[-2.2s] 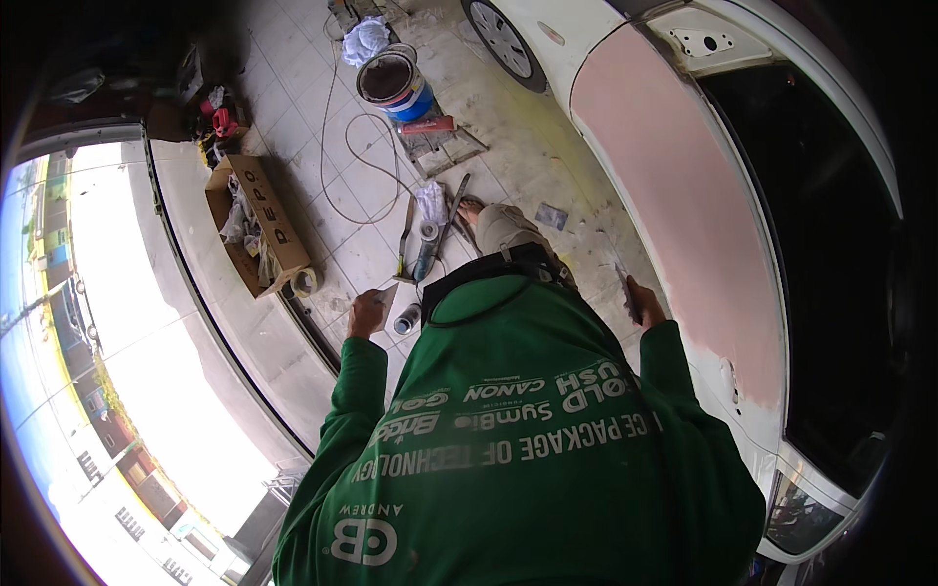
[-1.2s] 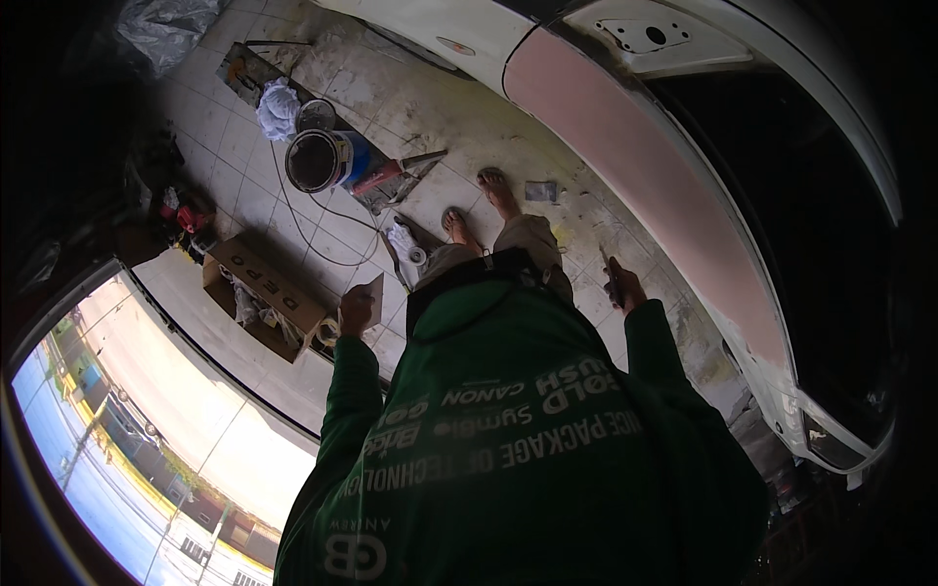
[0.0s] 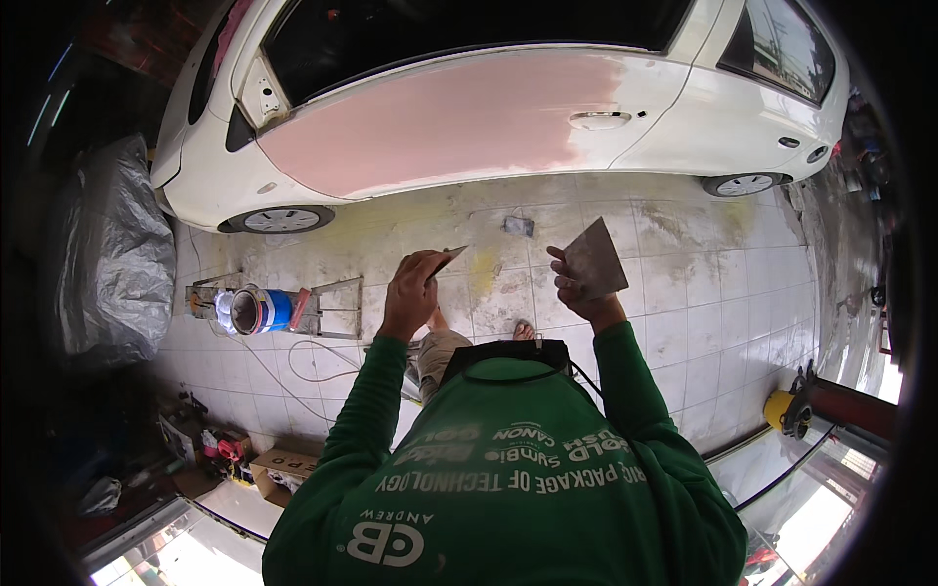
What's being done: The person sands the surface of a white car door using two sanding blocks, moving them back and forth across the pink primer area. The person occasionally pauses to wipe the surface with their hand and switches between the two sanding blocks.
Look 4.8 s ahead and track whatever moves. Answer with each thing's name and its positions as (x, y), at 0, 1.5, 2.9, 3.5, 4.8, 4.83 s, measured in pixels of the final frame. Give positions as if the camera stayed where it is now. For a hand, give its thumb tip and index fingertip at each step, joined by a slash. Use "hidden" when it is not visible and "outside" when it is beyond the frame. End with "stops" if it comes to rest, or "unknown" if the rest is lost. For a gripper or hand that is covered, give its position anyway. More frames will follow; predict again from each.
light gray metal putty spreader: (446, 262) (465, 227) (424, 202) (492, 250) (562, 224) (555, 220)
dark gray metal putty spreader: (595, 259) (546, 267) (577, 193) (589, 170) (572, 192) (573, 195)
left hand: (426, 281)/(440, 260) (471, 262)/(465, 223) (427, 237)/(434, 226) (477, 280)/(487, 253) (572, 223)/(571, 215) (566, 218)/(564, 210)
right hand: (578, 253)/(553, 250) (559, 258)/(539, 243) (592, 193)/(573, 185) (598, 171)/(587, 158) (602, 171)/(551, 157) (586, 181)/(547, 164)

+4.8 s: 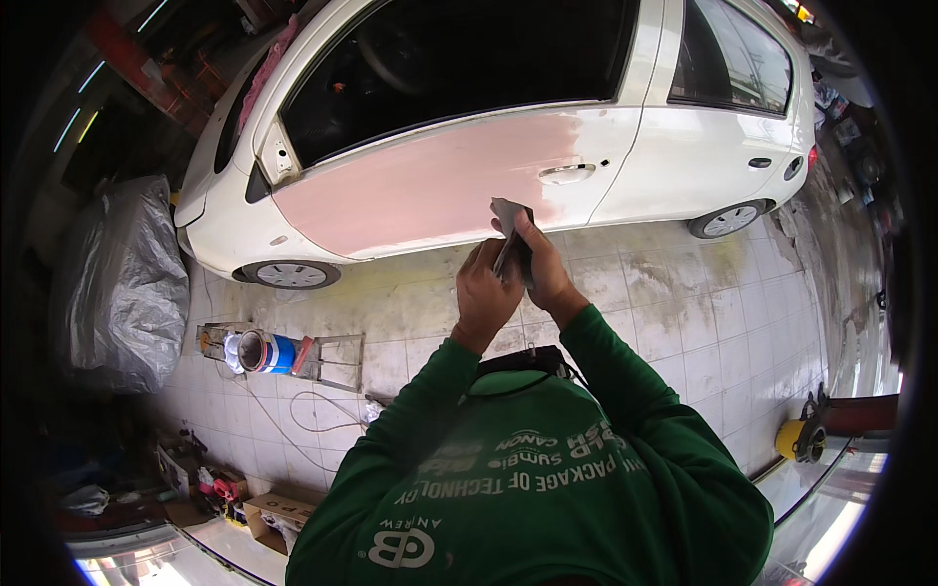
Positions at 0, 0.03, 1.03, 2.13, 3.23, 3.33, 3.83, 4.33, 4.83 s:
light gray metal putty spreader: (503, 255) (498, 253) (455, 217) (416, 193) (412, 280) (419, 270) (477, 225) (494, 246) (549, 162)
dark gray metal putty spreader: (514, 230) (515, 232) (503, 269) (464, 268) (564, 266) (554, 267) (474, 288) (480, 253) (535, 168)
left hand: (512, 254)/(510, 246) (507, 250)/(504, 243) (460, 220)/(458, 217) (398, 174)/(438, 174) (411, 277)/(409, 274) (412, 259)/(414, 256) (443, 224)/(486, 220) (434, 209)/(477, 185) (555, 233)/(564, 212)
right hand: (533, 207)/(500, 204) (520, 217)/(497, 211) (507, 248)/(502, 222) (488, 243)/(468, 251) (578, 254)/(563, 255) (571, 254)/(553, 257) (487, 257)/(468, 254) (482, 254)/(464, 246) (562, 164)/(531, 168)

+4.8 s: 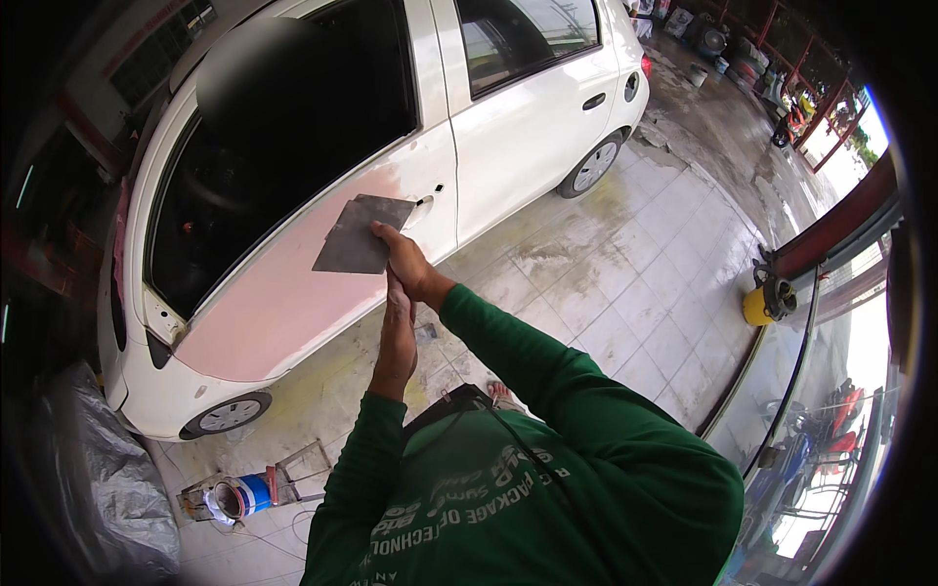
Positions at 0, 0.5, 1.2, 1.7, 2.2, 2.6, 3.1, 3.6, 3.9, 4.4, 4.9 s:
light gray metal putty spreader: (366, 229) (389, 313) (342, 326) (360, 214) (335, 316) (277, 303) (297, 311) (330, 337) (380, 384) (316, 310) (301, 317)
dark gray metal putty spreader: (356, 240) (401, 325) (341, 336) (347, 253) (382, 351) (355, 306) (356, 300) (367, 302) (366, 324) (354, 265) (363, 291)
left hand: (391, 296)/(396, 268) (340, 320)/(346, 309) (279, 328)/(311, 285) (427, 336)/(395, 297) (309, 313)/(321, 296) (256, 329)/(279, 295) (324, 327)/(322, 322) (352, 341)/(345, 325) (372, 354)/(373, 337) (307, 326)/(318, 288) (327, 326)/(322, 316)
right hand: (376, 225)/(355, 241) (393, 310)/(367, 329) (348, 325)/(337, 329) (356, 239)/(351, 249) (381, 338)/(371, 340) (358, 289)/(352, 292) (353, 289)/(349, 289) (362, 301)/(357, 293) (374, 327)/(361, 320) (366, 249)/(352, 248) (361, 283)/(356, 279)

